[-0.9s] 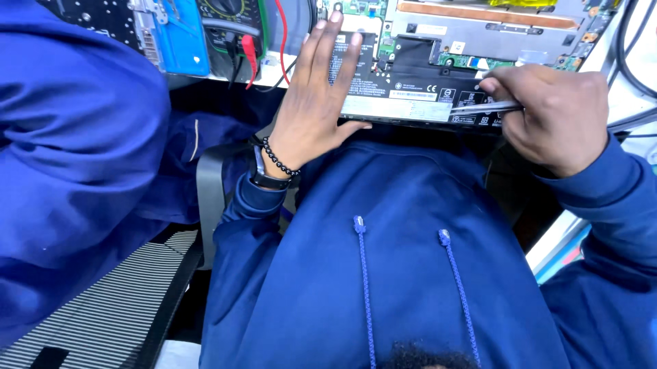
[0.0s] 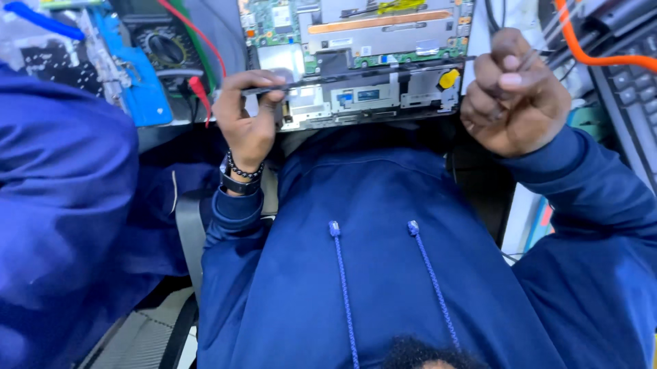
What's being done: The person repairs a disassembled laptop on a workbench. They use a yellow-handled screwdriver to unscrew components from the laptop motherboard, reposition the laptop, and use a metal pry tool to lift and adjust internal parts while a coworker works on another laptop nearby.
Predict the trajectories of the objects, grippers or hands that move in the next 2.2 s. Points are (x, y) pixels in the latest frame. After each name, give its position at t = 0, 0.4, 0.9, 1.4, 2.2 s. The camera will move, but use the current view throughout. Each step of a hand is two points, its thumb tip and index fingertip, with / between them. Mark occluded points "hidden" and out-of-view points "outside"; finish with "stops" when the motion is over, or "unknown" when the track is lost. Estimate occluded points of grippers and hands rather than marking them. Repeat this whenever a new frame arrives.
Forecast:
black laptop battery: (359, 75) (348, 55) (330, 21) (322, 21) (308, 58)
metal tweezers: (544, 43) (542, 28) (519, 61) (495, 72) outside
left hand: (278, 88)/(268, 86) (254, 65)/(243, 62) (207, 68)/(203, 65) (194, 70)/(191, 67) (185, 151)/(172, 138)
right hand: (501, 84)/(509, 71) (510, 78)/(520, 55) (453, 109)/(474, 23) (444, 97)/(451, 39) outside

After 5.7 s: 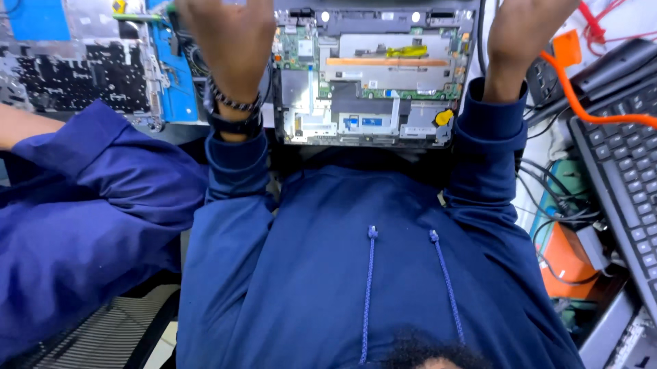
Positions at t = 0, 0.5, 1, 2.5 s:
metal tweezers: hidden (428, 109) (435, 126) (446, 85)
right hand: outside (433, 113)/(437, 106) (452, 184)/(440, 110) (429, 79)/(441, 85)

